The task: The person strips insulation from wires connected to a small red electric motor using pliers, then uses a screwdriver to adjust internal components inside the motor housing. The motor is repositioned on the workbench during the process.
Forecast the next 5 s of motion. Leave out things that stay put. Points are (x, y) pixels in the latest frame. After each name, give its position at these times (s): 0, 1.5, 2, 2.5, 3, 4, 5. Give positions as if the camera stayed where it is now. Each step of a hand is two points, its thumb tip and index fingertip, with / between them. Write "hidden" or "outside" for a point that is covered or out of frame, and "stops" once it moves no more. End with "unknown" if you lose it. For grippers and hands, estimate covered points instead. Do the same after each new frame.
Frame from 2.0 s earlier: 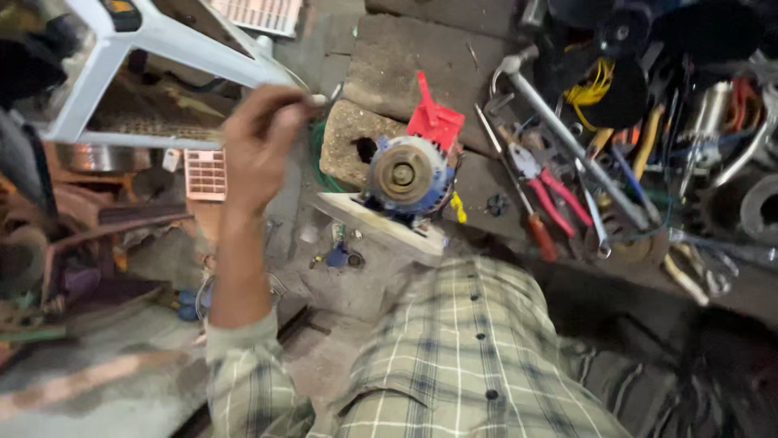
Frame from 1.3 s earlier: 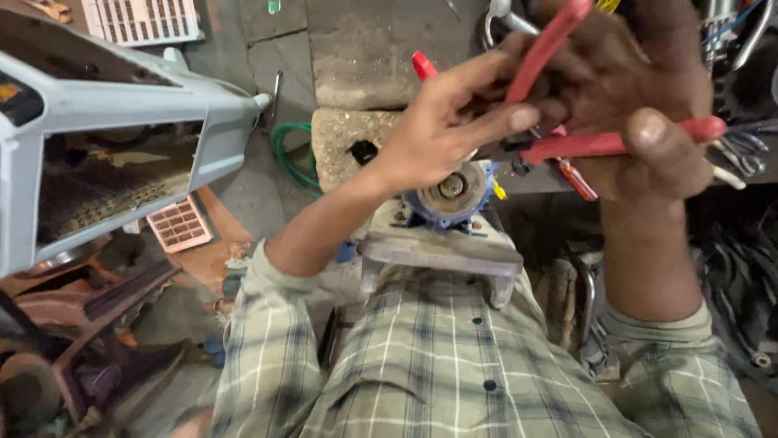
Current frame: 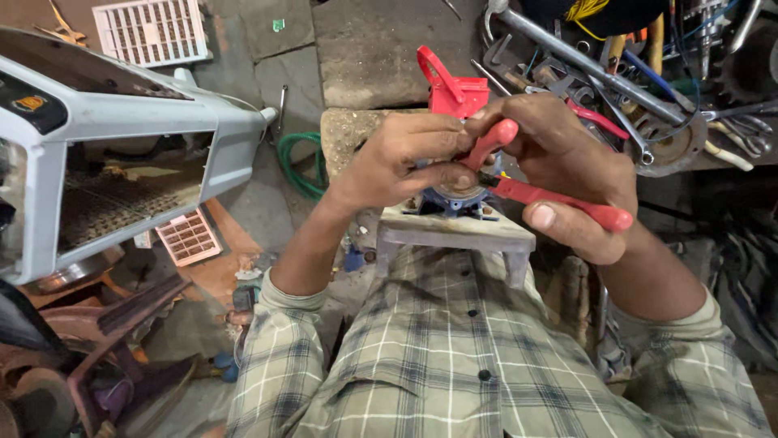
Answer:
red-handled circlip pliers: (507, 174) (488, 187) (492, 192) (490, 180) (487, 187) stops
left hand: (464, 185)/(467, 154) (456, 178)/(476, 140) (459, 179)/(474, 148) (458, 173)/(475, 145) (454, 172)/(473, 141) (458, 171)/(476, 151) (454, 176)/(463, 156)
right hand: (536, 212)/(502, 108) (491, 205)/(485, 121) (502, 201)/(512, 130) (500, 185)/(514, 111) (494, 194)/(496, 129) (496, 198)/(504, 127) (495, 190)/(485, 135)

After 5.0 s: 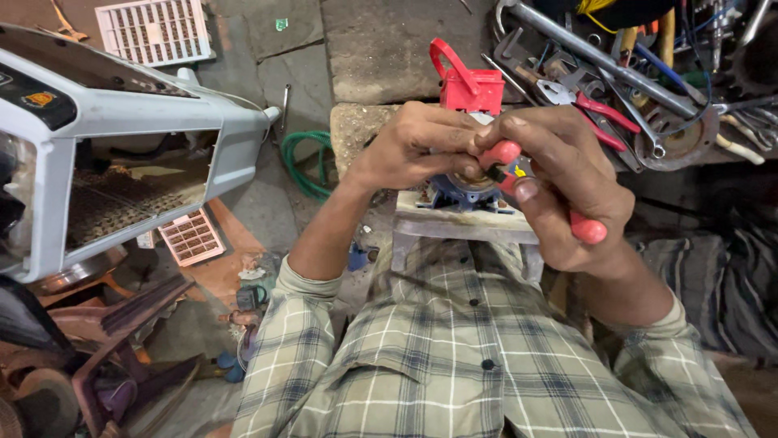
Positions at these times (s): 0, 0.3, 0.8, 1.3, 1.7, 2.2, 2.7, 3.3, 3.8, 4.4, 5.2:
red-handled circlip pliers: (514, 178) (508, 172) (506, 170) (505, 172) (516, 176) (516, 173) (519, 174) (516, 186) (519, 193) (513, 191) (510, 197)
left hand: (470, 169)/(480, 148) (472, 165)/(489, 121) (472, 165)/(485, 138) (472, 168)/(481, 142) (480, 166)/(500, 137) (481, 167)/(503, 132) (477, 169)/(494, 131) (470, 172)/(488, 141) (473, 176)/(488, 157) (470, 164)/(490, 146) (466, 167)/(488, 138)
right hand: (518, 179)/(511, 123) (515, 182)/(505, 115) (514, 174)/(513, 111) (518, 187)/(522, 117) (536, 183)/(550, 106) (532, 187)/(547, 106) (524, 193)/(543, 114) (523, 208)/(530, 137) (530, 205)/(543, 152) (519, 203)/(536, 135) (492, 189)/(493, 131)

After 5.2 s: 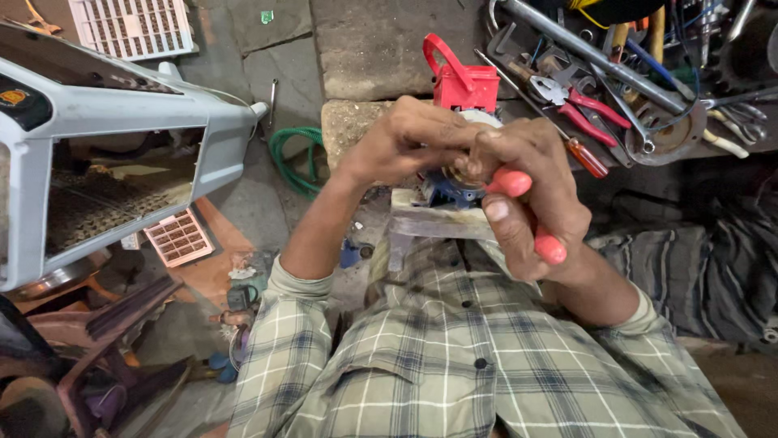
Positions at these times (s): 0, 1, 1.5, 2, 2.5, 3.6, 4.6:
red-handled circlip pliers: (511, 198) (516, 182) (513, 182) (507, 174) (508, 181) (504, 177) (493, 173)
right hand: (492, 190)/(494, 131) (526, 197)/(530, 120) (520, 189)/(519, 119) (518, 184)/(514, 100) (519, 186)/(533, 115) (518, 180)/(500, 130) (507, 164)/(492, 115)

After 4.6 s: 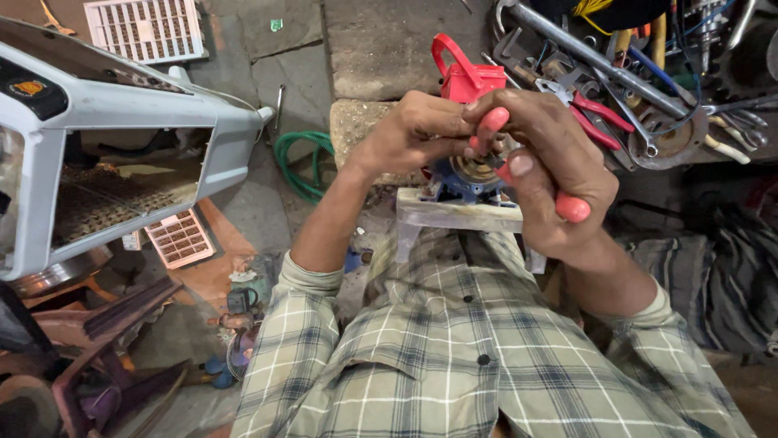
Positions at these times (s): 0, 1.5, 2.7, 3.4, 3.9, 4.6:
red-handled circlip pliers: (503, 158) (531, 174) (516, 165) (527, 176) (525, 178) (511, 170)
left hand: (470, 156)/(481, 141) (484, 166)/(512, 137) (474, 156)/(496, 134) (477, 162)/(501, 133) (477, 161)/(503, 133) (476, 158)/(495, 135)
right hand: (517, 149)/(503, 100) (552, 192)/(567, 123) (524, 176)/(532, 99) (542, 227)/(551, 116) (537, 214)/(544, 111) (520, 199)/(532, 114)

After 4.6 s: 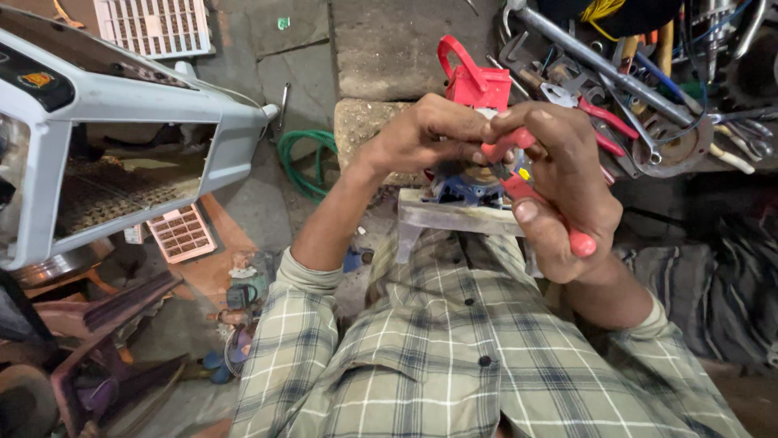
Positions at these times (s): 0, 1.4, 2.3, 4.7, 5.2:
small blue electric motor with red terminal box and base: (470, 170) (479, 163) (484, 162) (480, 163) (475, 163)
red-handled circlip pliers: (514, 173) (624, 158) (626, 164) hidden hidden
left hand: (479, 161)/(499, 138) (475, 168)/(489, 135) (474, 162)/(482, 135) (465, 171)/(474, 151) (469, 170)/(460, 156)
right hand: (522, 203)/(537, 117) (743, 175)/outside (773, 175)/outside (669, 100)/(676, 90) (613, 138)/(619, 131)

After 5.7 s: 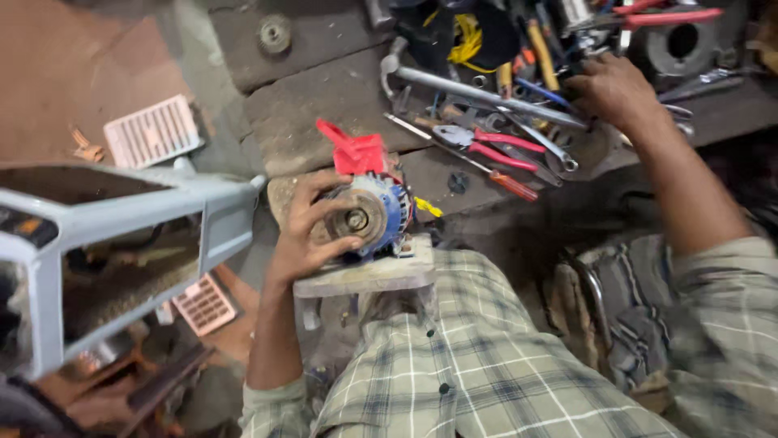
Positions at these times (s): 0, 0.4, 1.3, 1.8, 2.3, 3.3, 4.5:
left hand: (361, 242)/(353, 200) (371, 254)/(357, 185) (380, 246)/(368, 183) stops
right hand: (569, 104)/(559, 84) (587, 89)/(591, 66) (457, 245)/(433, 213) (395, 223)/(405, 211) (404, 211)/(413, 199) (395, 224)/(390, 208) (429, 241)/(436, 232)

